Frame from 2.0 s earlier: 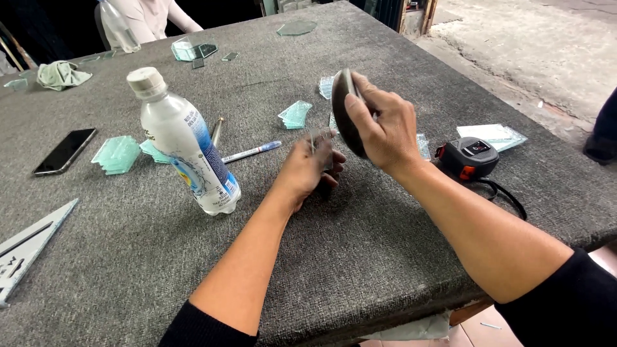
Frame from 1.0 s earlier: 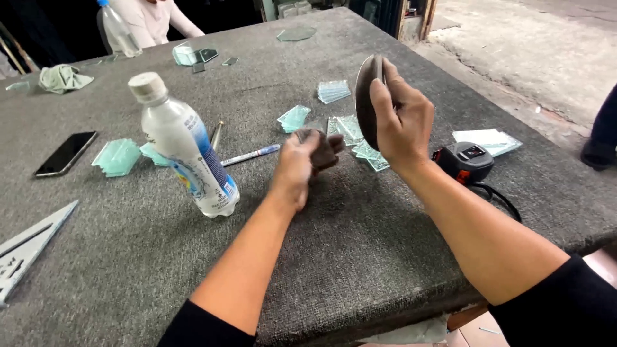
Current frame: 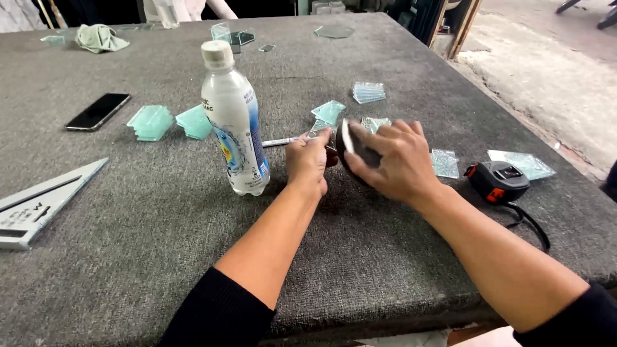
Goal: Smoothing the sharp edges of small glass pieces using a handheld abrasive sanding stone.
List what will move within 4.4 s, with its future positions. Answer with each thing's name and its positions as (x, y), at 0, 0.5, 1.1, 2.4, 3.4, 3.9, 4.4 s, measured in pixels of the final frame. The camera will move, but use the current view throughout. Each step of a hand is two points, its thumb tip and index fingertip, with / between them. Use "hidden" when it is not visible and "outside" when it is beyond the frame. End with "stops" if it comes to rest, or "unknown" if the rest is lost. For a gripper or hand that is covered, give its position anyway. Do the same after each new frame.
dark half-round sanding stone: (351, 148) (357, 129) (396, 109) (445, 88) outside outside outside
white-capped plastic bottle with blue label: (236, 123) (236, 123) (236, 123) (236, 123) (236, 123) (254, 127) outside
small clear glass piece: (323, 138) (328, 142) (345, 136) (371, 157) hidden hidden hidden
left hand: (326, 130)/(319, 134) (333, 131)/(324, 135) (344, 128)/(337, 132) (366, 155)/(371, 151) (263, 135)/(174, 108) (290, 144)/(232, 131) outside
right hand: (345, 154)/(352, 128) (355, 133)/(364, 108) (399, 103)/(406, 77) (465, 89)/(475, 52) outside outside outside

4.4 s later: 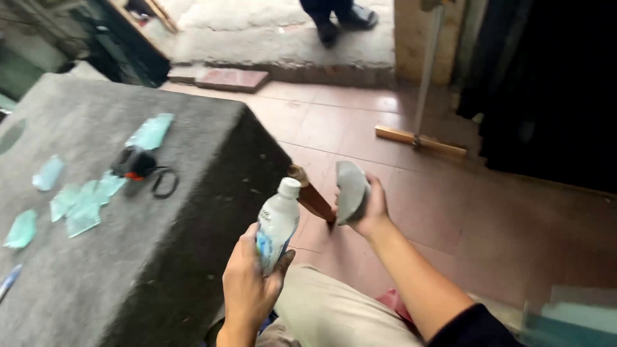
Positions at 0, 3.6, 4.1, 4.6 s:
dark half-round sanding stone: (351, 192) hidden (359, 184) (390, 188)
white-capped plastic bottle with blue label: (276, 227) hidden hidden outside
left hand: (292, 254)/(259, 224) (1, 227)/outside outside outside

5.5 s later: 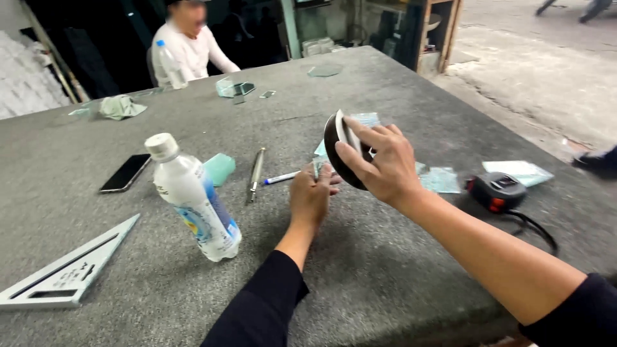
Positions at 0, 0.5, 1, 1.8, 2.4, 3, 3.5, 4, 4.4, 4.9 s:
dark half-round sanding stone: (343, 148) (340, 171) (352, 152) (359, 156) (354, 156) (359, 156) (347, 152) (368, 149) (348, 154) (352, 148)
small greenish glass piece: (317, 170) (327, 188) (340, 175) (339, 178) (337, 178) (339, 177) (329, 179) (333, 158) (326, 166) (324, 182)
left hand: (329, 161)/(335, 169) (348, 172)/(344, 179) (355, 176)/(345, 188) (345, 180)/(337, 193) (343, 179)/(338, 191) (338, 183)/(337, 188) (335, 179)/(327, 195) (334, 165)/(336, 153) (324, 167)/(328, 157) (329, 167)/(325, 166)
right hand: (342, 149)/(347, 122) (341, 154)/(344, 135) (347, 145)/(348, 128) (353, 141)/(353, 128) (352, 141)/(351, 130) (354, 146)/(353, 143) (357, 146)/(352, 128) (376, 126)/(365, 125) (354, 146)/(345, 127) (349, 157)/(353, 128)

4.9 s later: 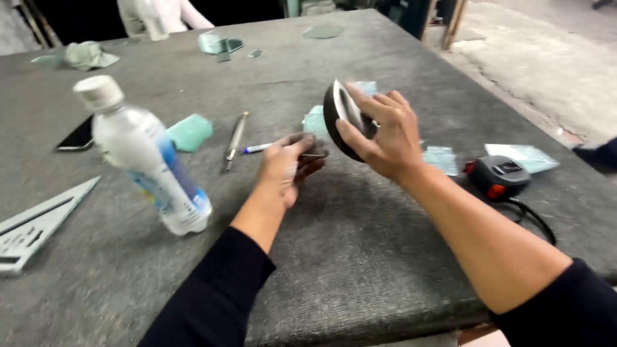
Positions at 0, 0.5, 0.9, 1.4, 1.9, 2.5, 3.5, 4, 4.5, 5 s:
dark half-round sanding stone: (342, 118) (345, 123) (340, 137) (333, 128) (346, 120) (338, 132) (344, 133) (343, 136) (343, 132) (336, 139)
small greenish glass piece: (308, 154) (318, 163) (321, 161) (324, 168) (332, 170) (329, 166) (327, 165) (332, 163) (334, 162) (322, 162)
left hand: (315, 138)/(311, 137) (325, 146)/(323, 148) (325, 143)/(321, 147) (331, 150)/(326, 153) (336, 153)/(332, 155) (332, 149)/(330, 152) (334, 152)/(335, 151) (329, 149)/(331, 148) stops
right hand: (338, 128)/(345, 94) (337, 129)/(343, 108) (332, 132)/(338, 116) (327, 124)/(337, 107) (332, 120)/(342, 108) (332, 125)/(342, 106) (338, 121)/(346, 105) (339, 123)/(345, 107) (337, 118)/(344, 103) (334, 126)/(337, 108)

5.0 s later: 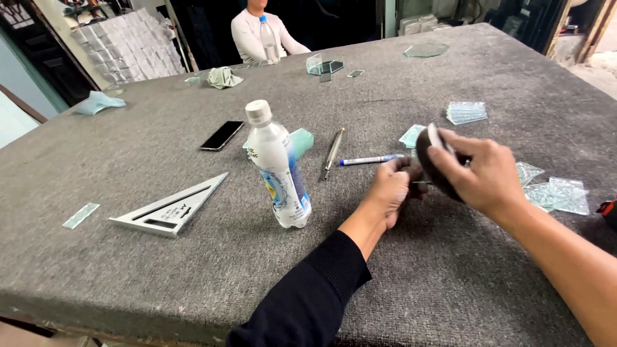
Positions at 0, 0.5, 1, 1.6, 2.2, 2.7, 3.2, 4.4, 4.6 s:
dark half-round sanding stone: (436, 160) (433, 153) (434, 150) (443, 134) (437, 144) (457, 140) (451, 145) (476, 131) (476, 131)
small greenish glass piece: (417, 181) (426, 190) (405, 160) (421, 181) (410, 164) (440, 181) (431, 182) (427, 170) (420, 160)
left hand: (425, 168)/(425, 166) (431, 176)/(433, 174) (398, 148)/(413, 157) (425, 165)/(431, 179) (430, 162)/(429, 162) (448, 188)/(447, 180) (442, 186)/(441, 189) (437, 168)/(440, 174) (418, 164)/(428, 154)
right hand: (437, 147)/(440, 129) (429, 146)/(444, 125) (439, 150)/(438, 119) (441, 144)/(449, 108) (435, 148)/(446, 116) (453, 127)/(457, 110) (445, 131)/(454, 115) (485, 108)/(489, 97) (489, 113)/(478, 121)

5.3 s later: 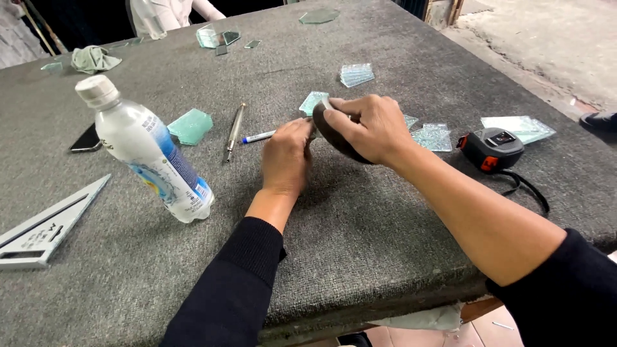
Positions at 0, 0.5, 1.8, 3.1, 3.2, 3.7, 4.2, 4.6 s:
dark half-round sanding stone: (335, 130) (333, 131) (333, 119) (319, 114) (326, 104) (348, 95) (339, 98) (331, 111)
small greenish glass piece: (312, 131) (314, 137) (322, 140) (307, 138) (311, 130) (330, 138) (326, 141) (321, 142)
left hand: (308, 135)/(317, 130) (310, 141)/(319, 140) (330, 144)/(331, 142) (324, 130)/(320, 130) (329, 132)/(325, 133) (338, 143)/(333, 146) (335, 140)/(333, 144) (332, 141)/(327, 148)
right hand: (324, 114)/(325, 103) (326, 111)/(328, 101) (337, 104)/(337, 78) (320, 107)/(325, 77) (329, 98)/(334, 68) (345, 80)/(350, 61) (341, 84)/(345, 65) (334, 100)/(337, 74)

